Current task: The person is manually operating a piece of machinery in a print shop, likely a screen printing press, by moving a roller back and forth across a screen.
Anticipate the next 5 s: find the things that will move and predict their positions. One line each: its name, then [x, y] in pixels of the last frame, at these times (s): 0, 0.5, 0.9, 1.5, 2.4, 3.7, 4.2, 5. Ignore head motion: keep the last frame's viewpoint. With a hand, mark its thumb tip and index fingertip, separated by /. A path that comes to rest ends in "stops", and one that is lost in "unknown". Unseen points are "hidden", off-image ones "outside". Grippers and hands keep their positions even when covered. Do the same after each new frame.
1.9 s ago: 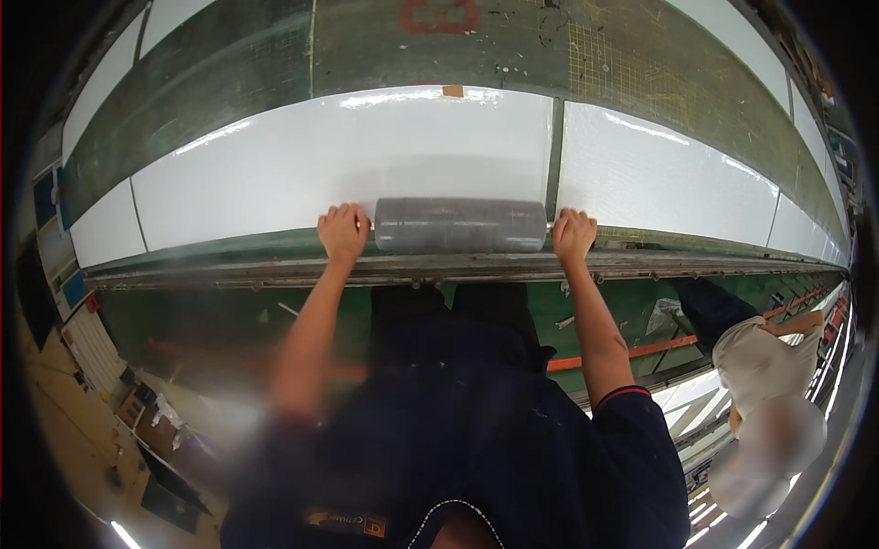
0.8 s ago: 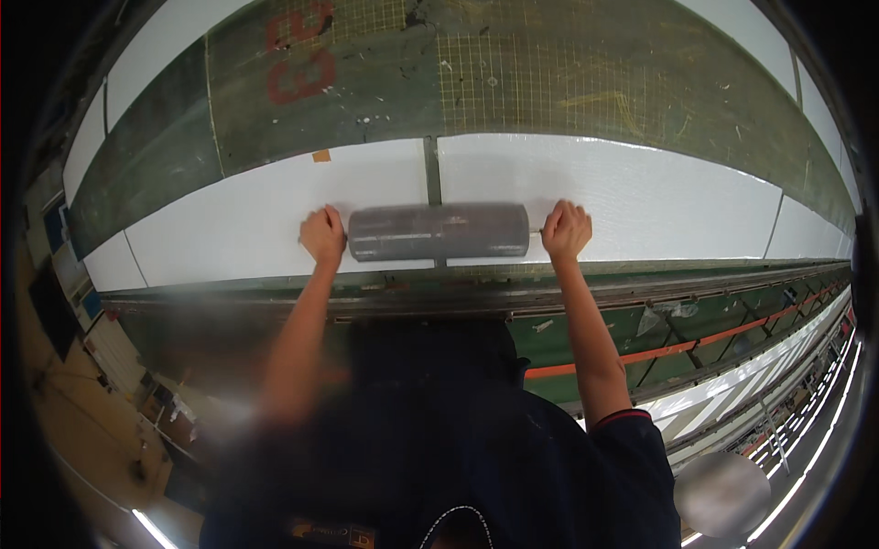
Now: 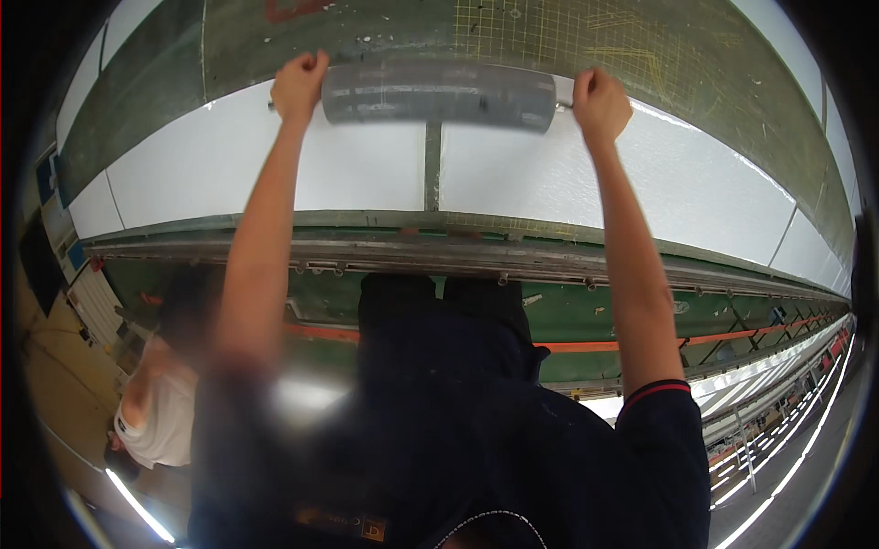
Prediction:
gray roller with metal handles: [439, 92] [434, 232] [493, 234] [531, 125] [513, 222] [609, 95] [588, 206] [650, 223]
left hand: [324, 54]/[314, 72] [336, 210]/[333, 221] [385, 206]/[384, 226] [392, 64]/[393, 83] [408, 188]/[408, 198] [505, 8]/[489, 21] [495, 161]/[484, 175] [590, 180]/[575, 200]
right hand: [584, 74]/[587, 86] [548, 223]/[549, 232] [601, 226]/[600, 239] [651, 124]/[651, 130] [614, 217]/[614, 224] [698, 86]/[697, 94] [668, 200]/[667, 204] [708, 215]/[701, 227]

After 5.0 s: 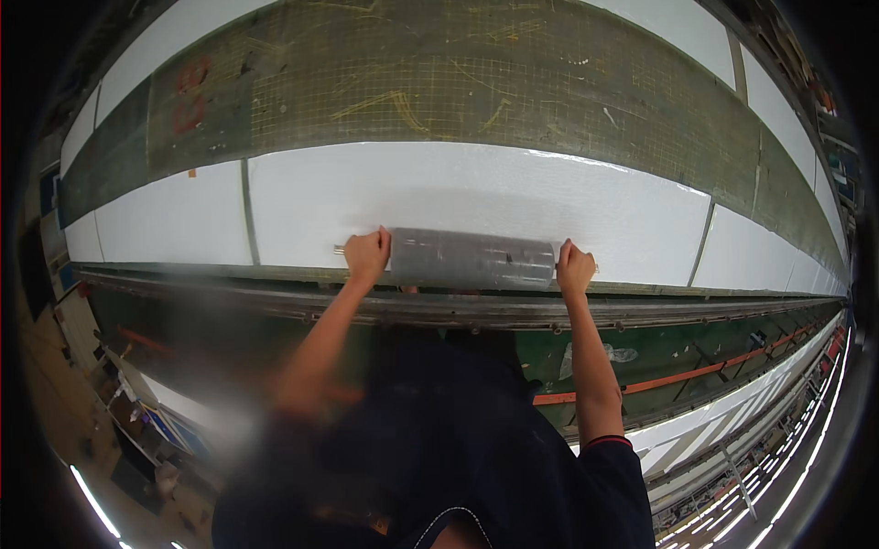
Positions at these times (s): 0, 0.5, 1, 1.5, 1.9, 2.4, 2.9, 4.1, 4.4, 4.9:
gray roller with metal handles: [472, 259] [475, 128] [473, 235] [477, 279] [551, 278] [558, 162] [552, 224] [623, 242] [625, 165] [615, 256]
left hand: [385, 225]/[380, 247] [368, 82]/[363, 86] [370, 210]/[368, 221] [390, 258]/[384, 272] [469, 252]/[460, 269] [465, 106]/[454, 118] [465, 197]/[462, 195] [551, 206]/[547, 210] [552, 97]/[536, 103] [542, 224]/[533, 234]
right hand: [566, 239]/[565, 255] [585, 96]/[587, 107] [571, 216]/[571, 224] [569, 267]/[570, 275] [628, 264]/[627, 274] [648, 146]/[648, 149] [633, 215]/[632, 218] [682, 224]/[680, 231] [694, 149]/[691, 156] [675, 244]/[673, 249]

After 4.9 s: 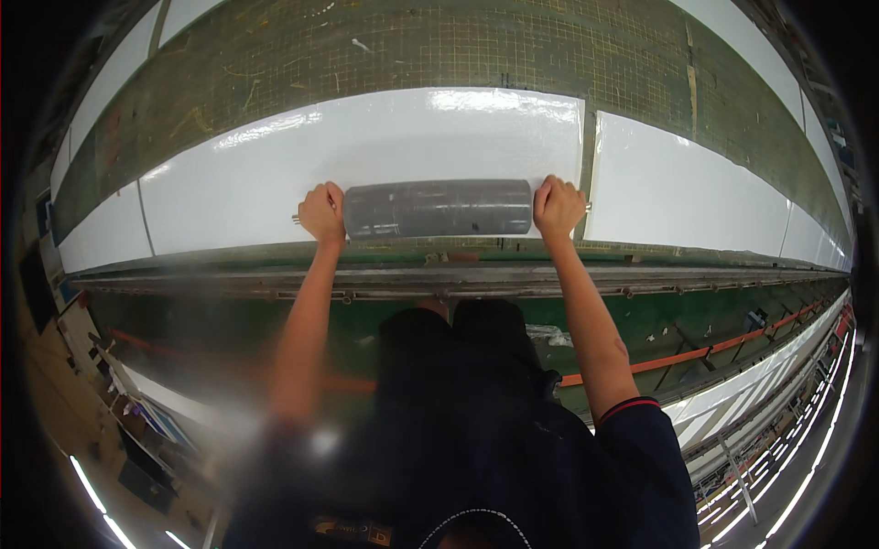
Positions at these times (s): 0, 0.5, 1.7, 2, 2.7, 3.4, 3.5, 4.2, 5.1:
gray roller with metal handles: [438, 207] [450, 250] [526, 114] [525, 202] [598, 250] [630, 119] [632, 118] [618, 252] [668, 176]
left hand: [333, 184]/[333, 196] [356, 229]/[351, 247] [412, 67]/[402, 82] [418, 172]/[415, 184] [525, 223]/[507, 243] [553, 56]/[539, 60] [551, 54]/[537, 57] [550, 227]/[540, 230] [601, 121]/[593, 117]
right hand: [545, 183]/[547, 191] [551, 233]/[556, 251] [628, 98]/[629, 105] [620, 190]/[620, 193] [665, 243]/[663, 254] [702, 115]/[701, 123] [701, 114]/[700, 121] [680, 242]/[676, 250] [715, 184]/[713, 192]

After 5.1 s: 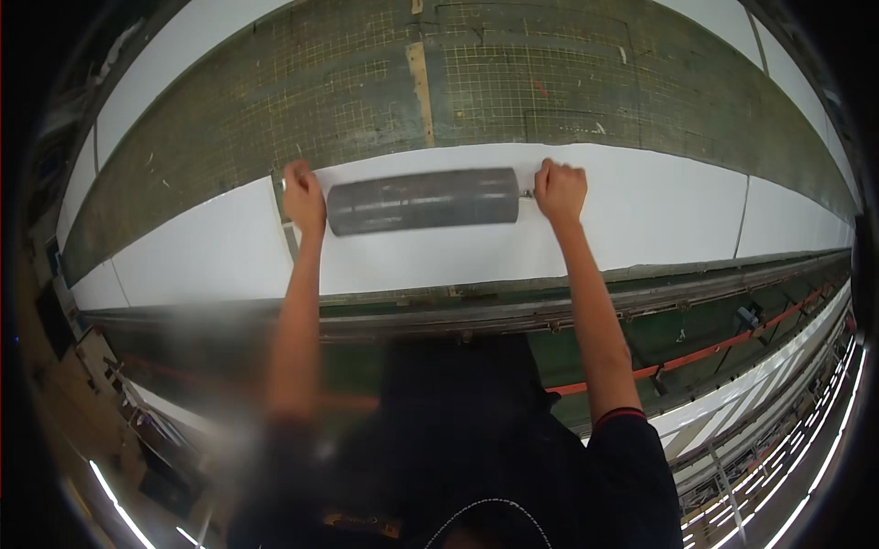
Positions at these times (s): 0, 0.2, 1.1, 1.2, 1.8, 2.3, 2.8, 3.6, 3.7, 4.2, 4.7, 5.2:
gray roller with metal handles: [423, 199] [417, 146] [443, 292] [455, 293] [505, 229] [494, 154] [504, 270] [575, 261] [576, 239] [569, 144] [577, 261] [605, 272]
left hand: [309, 179]/[308, 175] [311, 115]/[303, 115] [355, 278]/[354, 283] [365, 279]/[366, 283] [393, 201]/[381, 191] [372, 115]/[361, 107] [401, 252]/[399, 256] [491, 235]/[481, 251] [482, 207]/[475, 222] [466, 95]/[452, 109] [482, 248]/[477, 257] [527, 263]/[518, 278]
right hand: [542, 180]/[546, 190] [539, 108]/[542, 118] [541, 273]/[545, 281] [552, 273]/[558, 285] [608, 197]/[609, 204] [597, 113]/[600, 122] [598, 250]/[600, 255] [653, 237]/[652, 244] [656, 213]/[656, 215] [657, 108]/[659, 113] [654, 240]/[653, 246] [676, 251]/[673, 261]

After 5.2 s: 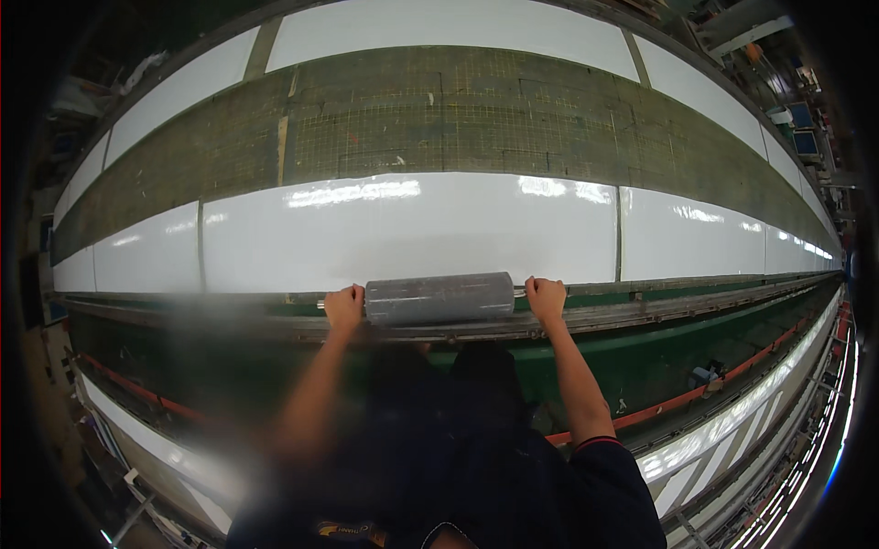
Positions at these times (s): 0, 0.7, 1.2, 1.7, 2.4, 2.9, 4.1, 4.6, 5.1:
gray roller with metal handles: [439, 299] [454, 179] [458, 233] [451, 303] [548, 278] [546, 182] [569, 291] [617, 248] [607, 192]
left hand: [358, 285]/[355, 301] [372, 143]/[365, 155] [368, 207]/[367, 220] [368, 288]/[363, 302] [468, 257]/[463, 266] [463, 140]/[454, 155] [497, 272]/[486, 289] [553, 219]/[549, 227] [548, 150]/[539, 159]
right hand: [530, 277]/[534, 292] [540, 147]/[542, 155] [541, 208]/[542, 212] [534, 288]/[538, 296] [613, 258]/[612, 263] [613, 163]/[614, 170] [631, 280]/[629, 290] [665, 232]/[664, 236] [656, 178]/[656, 185]

